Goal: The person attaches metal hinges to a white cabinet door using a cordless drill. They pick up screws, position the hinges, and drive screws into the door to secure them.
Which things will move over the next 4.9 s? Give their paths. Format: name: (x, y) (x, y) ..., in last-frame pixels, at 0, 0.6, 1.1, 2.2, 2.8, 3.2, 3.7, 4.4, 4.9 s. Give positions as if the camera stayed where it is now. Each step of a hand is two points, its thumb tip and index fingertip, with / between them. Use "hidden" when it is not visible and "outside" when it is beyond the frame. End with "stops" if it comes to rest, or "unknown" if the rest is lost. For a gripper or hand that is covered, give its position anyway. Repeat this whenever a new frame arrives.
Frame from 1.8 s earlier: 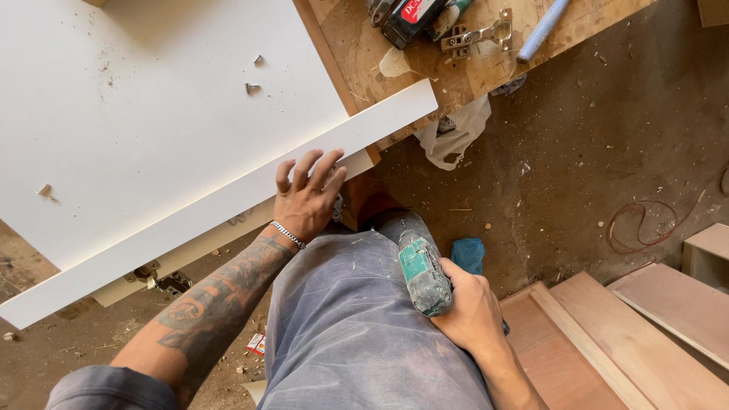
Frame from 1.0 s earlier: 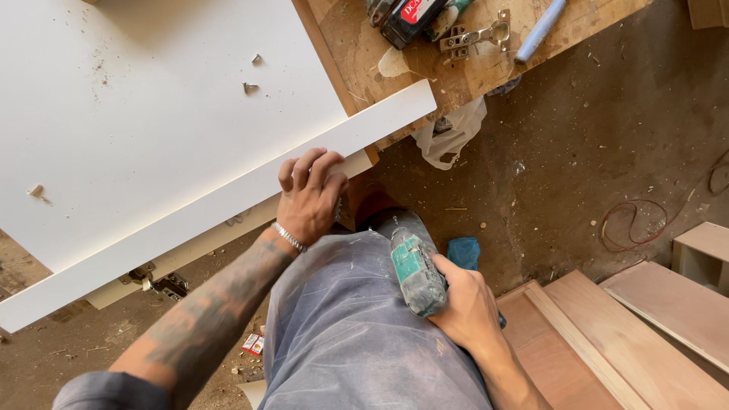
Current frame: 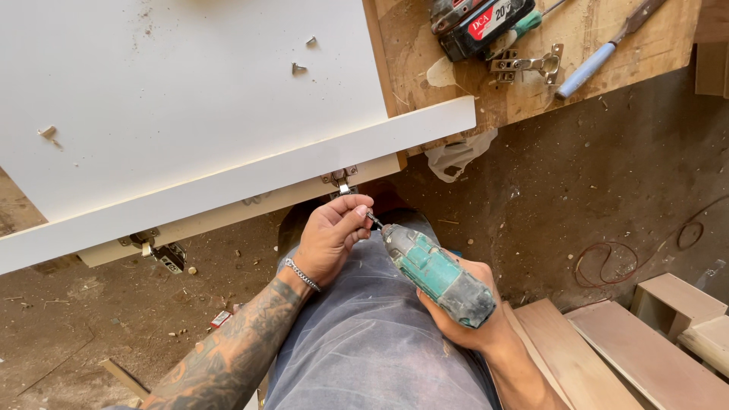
teal cordless drill: (440, 274) (389, 237) (381, 220) (372, 216) (375, 214) (375, 214) (374, 214) (381, 211) (397, 197)
small silver screw: (370, 214) (360, 183) (358, 175) (358, 173) (360, 174) (359, 173) (361, 174) (351, 160) (346, 165)
left hand: (365, 209)/(371, 206) (357, 179)/(366, 183) (355, 178)/(365, 176) (362, 178)/(364, 177) (360, 176)/(366, 179) (360, 176)/(365, 177) (361, 176)/(366, 179) (331, 198)/(313, 162) (299, 199)/(292, 144)
right hand: (418, 286)/(425, 285) (397, 250)/(399, 233) (390, 231)/(395, 213) (389, 224)/(392, 214) (388, 223)/(393, 214) (386, 224)/(393, 214) (389, 225)/(395, 214) (393, 225)/(397, 213) (404, 223)/(405, 213)

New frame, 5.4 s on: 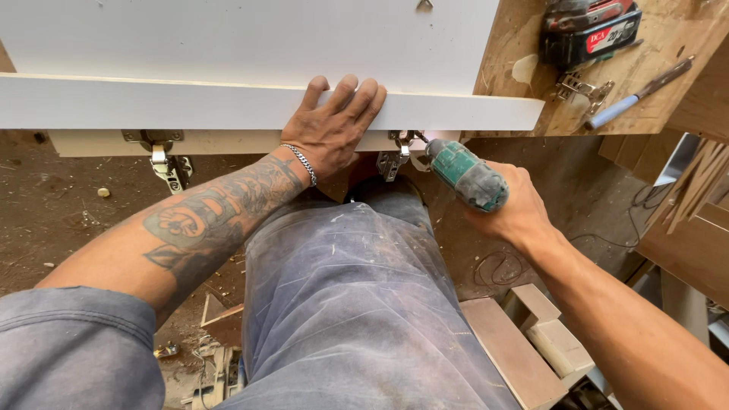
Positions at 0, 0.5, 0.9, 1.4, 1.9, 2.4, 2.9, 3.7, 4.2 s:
teal cordless drill: (466, 174) (463, 175) (482, 202) (521, 247) (522, 270) (485, 301) (448, 296) (433, 232) (426, 209)
small silver screw: (423, 5) (423, 5) (423, 5) (418, 73) (413, 146) (408, 221) (392, 210) (397, 155) (382, 148)
left hand: (345, 142)/(379, 90) (349, 150)/(375, 95) (388, 88)/(390, 59) outside/(393, 3) (428, 196)/(432, 183) (400, 202)/(404, 207) (387, 202)/(395, 204) (397, 149)/(406, 155) (380, 143)/(389, 148)
right hand: (468, 203)/(479, 200) (468, 201)/(472, 195) (481, 227)/(485, 219) (510, 263)/(515, 259) (494, 276)/(500, 245) (464, 303)/(463, 293) (438, 290)/(441, 269) (433, 250)/(442, 224) (443, 224)/(439, 194)

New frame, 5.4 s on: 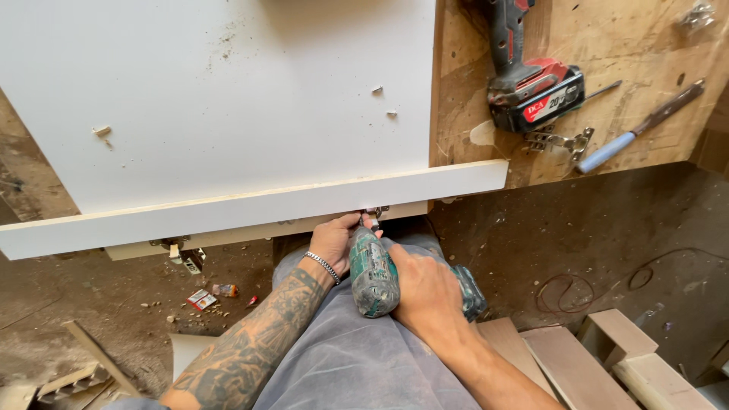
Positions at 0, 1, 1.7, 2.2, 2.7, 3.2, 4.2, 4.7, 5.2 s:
teal cordless drill: (372, 272) (374, 265) (379, 266) (384, 263) (391, 259) (393, 251) (379, 263) (380, 263) (391, 248)
small silver screw: (362, 215) (363, 216) (365, 217) (367, 216) (367, 215) (368, 213) (366, 213) (367, 212) (344, 218)
left hand: (367, 214)/(367, 214) (368, 215)/(366, 215) (364, 216)/(371, 217) (364, 216)/(368, 214) (370, 212)/(367, 215) (368, 213)/(368, 216) (366, 214)/(367, 214) (366, 211)/(363, 213) (328, 241)/(322, 182)
right hand: (393, 282)/(390, 263) (389, 274)/(393, 263) (386, 270)/(393, 260) (397, 271)/(405, 269) (399, 277)/(400, 263) (403, 274)/(402, 261) (387, 273)/(391, 266) (390, 283)/(391, 263) (399, 276)/(400, 265)

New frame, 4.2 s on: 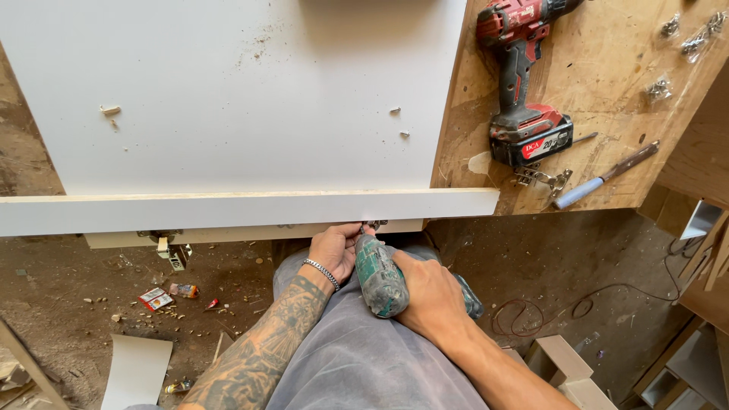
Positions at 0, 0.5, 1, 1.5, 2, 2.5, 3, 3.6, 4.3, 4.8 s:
teal cordless drill: (380, 276) (380, 276) (390, 262) (398, 261) (387, 262) (382, 265) (374, 270) (472, 304) (473, 316) (396, 326)
small silver screw: (362, 225) (362, 224) (347, 228) (349, 227) (341, 230) (341, 232) hidden hidden hidden hidden
left hand: (362, 226)/(363, 226) (362, 223)/(357, 225) (322, 249)/(328, 190) (313, 225)/(327, 198) (311, 225)/(326, 198) (310, 223)/(326, 198) (326, 239)/(332, 195) (397, 124)/(394, 127) (320, 119)/(323, 120) (177, 160)/(174, 167)
right hand: (388, 285)/(391, 279) (389, 296)/(390, 276) (397, 289)/(397, 278) (393, 282)/(402, 282) (387, 283)/(397, 283) (387, 287)/(393, 274) (382, 299)/(382, 273) (469, 325)/(470, 310) (459, 329)/(463, 331) (376, 335)/(377, 343)

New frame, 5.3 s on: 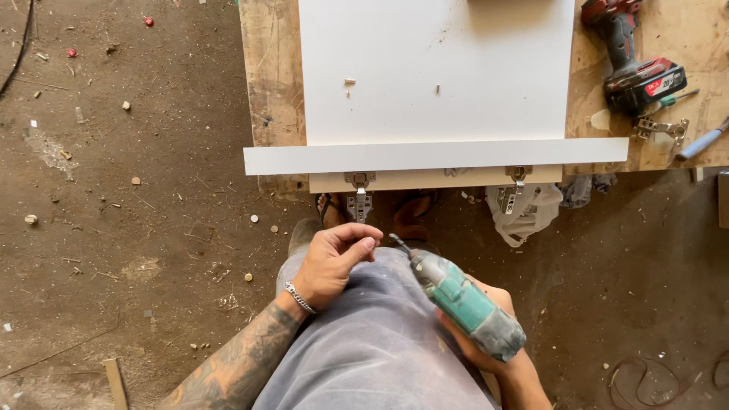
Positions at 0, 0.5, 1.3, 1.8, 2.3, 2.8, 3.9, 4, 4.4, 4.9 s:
teal cordless drill: (467, 305) (470, 307) (429, 296) (397, 239) (390, 213) (391, 197) stops
small silver screw: (379, 240) (388, 242) (375, 228) (377, 196) (373, 185) (374, 180) (374, 188) stops
left hand: (373, 239)/(381, 235) (381, 238)/(385, 238) (371, 217)/(375, 224) (376, 189)/(386, 193) stops
right hand: (436, 310)/(437, 286) (439, 312)/(435, 285) (422, 298)/(428, 297) (398, 246)/(403, 229) (395, 220)/(409, 216) (399, 207)/(411, 203) stops

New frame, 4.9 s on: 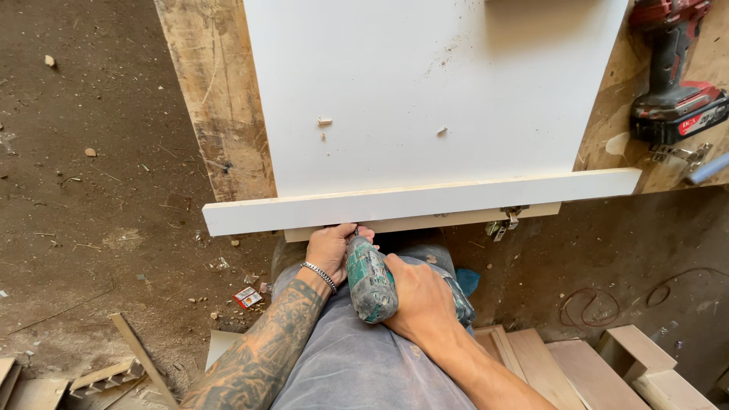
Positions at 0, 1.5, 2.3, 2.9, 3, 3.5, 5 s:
teal cordless drill: (371, 280) (369, 281) (370, 275) (390, 262) (389, 263) (386, 266) (390, 255)
small silver screw: (357, 227) (357, 227) (357, 222) (339, 232) (338, 233) (330, 238) (337, 231)
left hand: (357, 225)/(362, 231) (354, 227)/(361, 232) (357, 222)/(366, 235) (325, 216)/(347, 193) (324, 215)/(345, 195) (324, 210)/(350, 196) (336, 205)/(353, 188)
right hand: (381, 293)/(391, 285) (379, 291)/(392, 288) (375, 299)/(383, 285) (384, 284)/(398, 281) (376, 280)/(397, 277) (364, 291)/(386, 270) (376, 273)/(397, 262)

